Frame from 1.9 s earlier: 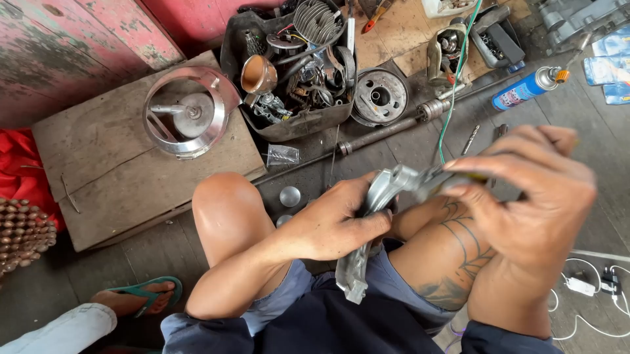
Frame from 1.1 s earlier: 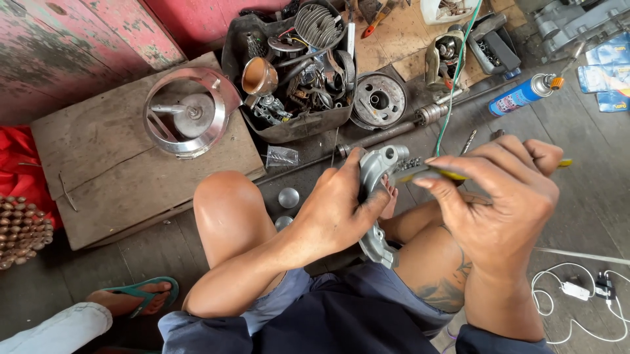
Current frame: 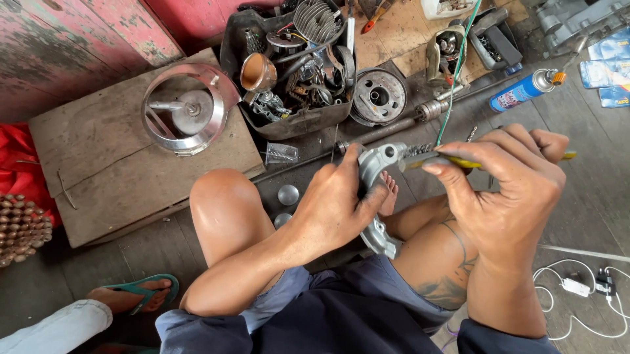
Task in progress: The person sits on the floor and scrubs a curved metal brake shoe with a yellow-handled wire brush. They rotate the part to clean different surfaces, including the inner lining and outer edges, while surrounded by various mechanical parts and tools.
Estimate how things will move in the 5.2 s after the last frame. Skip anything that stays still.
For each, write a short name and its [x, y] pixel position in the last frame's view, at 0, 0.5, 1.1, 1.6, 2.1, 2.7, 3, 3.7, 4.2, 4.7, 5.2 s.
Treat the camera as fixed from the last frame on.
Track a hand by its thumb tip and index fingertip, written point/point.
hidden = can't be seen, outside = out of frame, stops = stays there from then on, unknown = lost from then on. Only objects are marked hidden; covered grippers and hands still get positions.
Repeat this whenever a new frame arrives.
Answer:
curved metal brake shoe: [371, 195] [387, 189] [372, 189] [366, 197] [359, 190] [354, 178] [360, 179] [365, 182] [367, 182] [375, 185] [377, 181]
yellow-handled wire brush: [474, 160] [464, 187] [462, 197] [450, 202] [486, 163] [431, 176] [413, 177] [423, 180] [415, 173] [421, 175] [423, 172]
left hand: [383, 184]/[359, 142] [390, 201]/[383, 156] [345, 167]/[380, 171] [374, 177]/[368, 175] [345, 166]/[353, 168] [370, 186]/[341, 165] [373, 184]/[347, 171] [370, 189]/[353, 161] [369, 190]/[355, 163] [380, 197]/[363, 164] [385, 191]/[363, 164]
right hand: [422, 157]/[443, 154] [411, 205]/[431, 188] [418, 216]/[428, 200] [410, 207]/[421, 201] [426, 168]/[449, 157] [420, 185]/[429, 151] [405, 175]/[402, 164] [421, 184]/[416, 179] [420, 180]/[415, 179] [428, 183]/[420, 178] [436, 180]/[428, 175]

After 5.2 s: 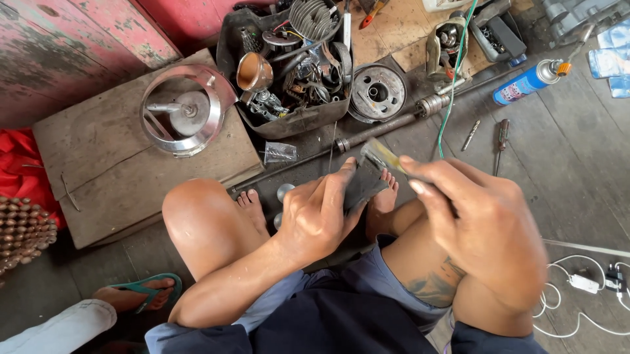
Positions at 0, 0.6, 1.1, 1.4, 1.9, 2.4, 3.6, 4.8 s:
yellow-handled wire brush: [408, 174] [412, 172] [420, 171] [420, 174] [412, 173] [415, 174] [420, 181] [415, 180]
left hand: [372, 194]/[349, 167] [367, 189]/[353, 169] [373, 186]/[362, 162] [382, 194]/[364, 164] [369, 195]/[353, 167] [370, 187]/[350, 164] [369, 186]/[350, 166] [373, 199]/[352, 170]
right hand: [421, 182]/[413, 177] [426, 188]/[415, 180] [432, 183]/[423, 176] [432, 189]/[425, 181] [424, 184]/[417, 178] [429, 187]/[421, 179] [434, 194]/[424, 184] [422, 182]/[414, 181]

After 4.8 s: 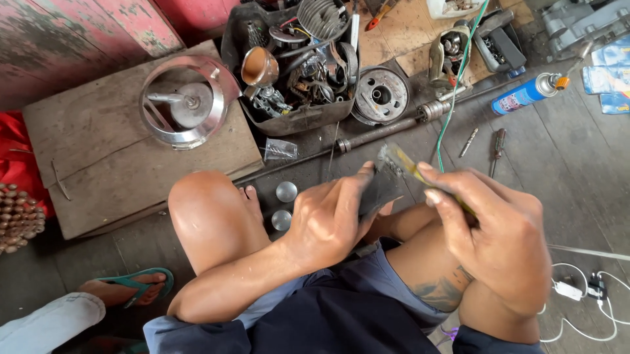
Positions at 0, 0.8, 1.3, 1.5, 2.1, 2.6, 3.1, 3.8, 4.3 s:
curved metal brake shoe: [377, 191] [349, 220] [351, 248] [356, 236] [365, 180] [369, 183] [372, 176] [366, 171] [351, 168]
yellow-handled wire brush: [431, 183] [449, 181] [438, 179] [453, 176] [443, 202] [443, 200] [446, 197] [444, 191] [459, 186]
left hand: [388, 200]/[368, 170] [349, 240]/[331, 202] [342, 258]/[341, 230] [349, 244]/[345, 217] [355, 179]/[361, 162] [368, 200]/[364, 162] [373, 191]/[363, 156] [367, 177]/[360, 151] [381, 198]/[343, 154]
right hand: [437, 186]/[430, 184] [447, 191]/[437, 174] [436, 191]/[421, 171] [445, 185]/[441, 162] [441, 201]/[439, 198] [443, 197]/[440, 200] [445, 197]/[442, 200] [438, 194]/[437, 194] [461, 190]/[461, 180]

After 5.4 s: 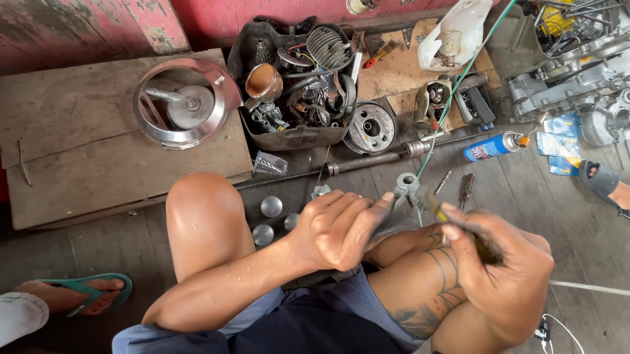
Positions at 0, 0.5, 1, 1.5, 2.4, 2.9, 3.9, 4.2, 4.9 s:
curved metal brake shoe: [386, 218] [388, 218] [394, 221] [392, 217] [387, 213] [387, 211] [382, 199] [388, 201] [392, 205]
yellow-handled wire brush: [459, 227] [460, 229] [460, 223] [464, 218] [454, 213] [453, 213] [444, 213] [449, 214] [449, 208]
left hand: [387, 198]/[380, 205] [385, 212]/[381, 195] [391, 199]/[381, 214] [391, 204]/[379, 206] [394, 228]/[383, 191] [397, 226]/[381, 193] [392, 217]/[377, 177] [396, 214]/[380, 187] [407, 222]/[384, 187]
right hand: [451, 224]/[450, 219] [452, 230]/[451, 225] [456, 221]/[456, 220] [455, 213]/[454, 207] [447, 210]/[449, 205] [447, 210]/[450, 206] [439, 209]/[440, 204] [444, 208]/[441, 200] [443, 208]/[443, 197]

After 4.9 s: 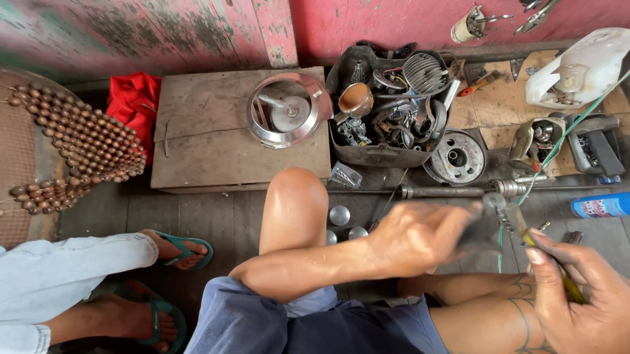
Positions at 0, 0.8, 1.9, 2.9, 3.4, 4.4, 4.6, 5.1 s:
curved metal brake shoe: [476, 230] [483, 240] [483, 236] [469, 224] [467, 224] [463, 234] [466, 236] [472, 236]
yellow-handled wire brush: [543, 252] [546, 252] [546, 250] [534, 252] [533, 254] [545, 263] [542, 266] [533, 274]
left hand: [491, 251]/[471, 210] [489, 263]/[475, 221] [488, 261]/[475, 216] [472, 244]/[462, 205] [476, 242]/[463, 207] [472, 258]/[459, 215] [457, 232]/[462, 215] [466, 234]/[467, 218]
right hand: [536, 250]/[538, 237] [540, 252]/[542, 244] [537, 249]/[538, 238] [530, 253]/[533, 245] [530, 256]/[527, 250] [541, 256]/[547, 257] [535, 262]/[542, 263] [525, 271]/[532, 279]

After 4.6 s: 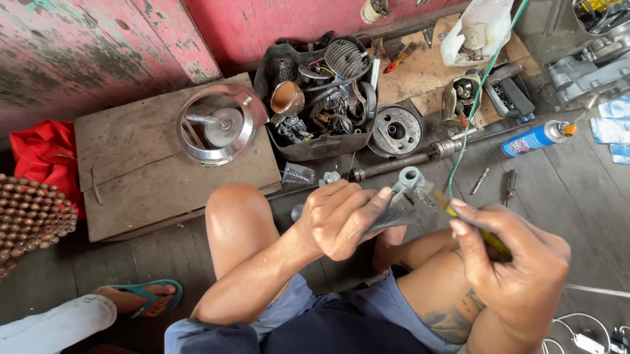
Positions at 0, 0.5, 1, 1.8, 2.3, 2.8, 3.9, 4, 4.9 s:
curved metal brake shoe: [392, 210] [396, 210] [359, 155] [396, 187] [406, 212] [401, 220] [400, 191] [408, 193] [426, 193]
yellow-handled wire brush: [465, 218] [459, 228] [474, 199] [466, 181] [446, 189] [448, 205] [458, 210] [461, 206] [493, 198]
left hand: [383, 210]/[384, 192] [391, 209]/[388, 194] [357, 147]/[350, 130] [360, 144]/[364, 137] [407, 217]/[401, 201] [399, 206]/[397, 195] [399, 194]/[392, 172] [409, 199]/[398, 181] [419, 207]/[420, 175]
right hand: [459, 217]/[464, 216] [452, 227]/[460, 232] [454, 216]/[484, 160] [438, 195]/[461, 150] [427, 215]/[438, 165] [424, 223]/[429, 181] [460, 211]/[459, 205] [460, 206]/[463, 198] [488, 196]/[490, 188]

